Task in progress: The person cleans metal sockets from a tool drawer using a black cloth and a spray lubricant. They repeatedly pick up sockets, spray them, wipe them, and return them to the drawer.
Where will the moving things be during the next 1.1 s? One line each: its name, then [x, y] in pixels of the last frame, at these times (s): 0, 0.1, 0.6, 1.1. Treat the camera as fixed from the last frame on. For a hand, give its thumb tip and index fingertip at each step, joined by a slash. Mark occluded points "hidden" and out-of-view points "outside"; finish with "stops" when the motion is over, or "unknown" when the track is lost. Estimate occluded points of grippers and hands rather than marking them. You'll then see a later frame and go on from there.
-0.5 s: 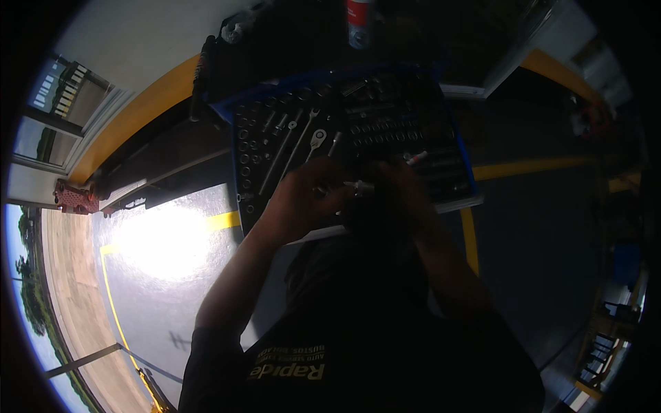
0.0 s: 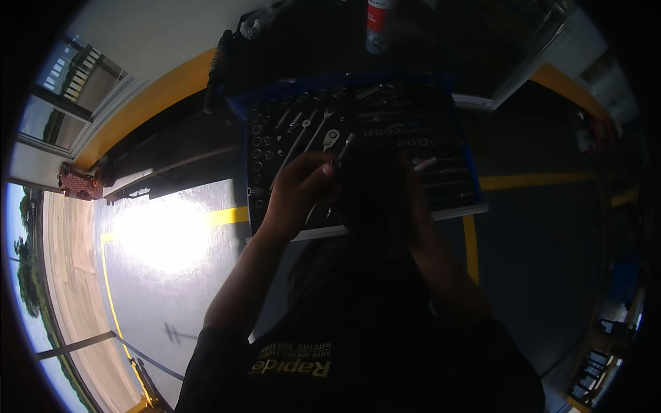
small chrome socket: [336, 163] [337, 173] [351, 191] [344, 197]
black cloth: [374, 196] [358, 203] [360, 212] [356, 213]
left hand: [330, 168]/[334, 162] [341, 176]/[340, 162] [351, 198]/[344, 193] [345, 204]/[340, 188]
right hand: [396, 158]/[362, 155] [373, 155]/[349, 154] [355, 177]/[362, 164] [348, 179]/[357, 166]

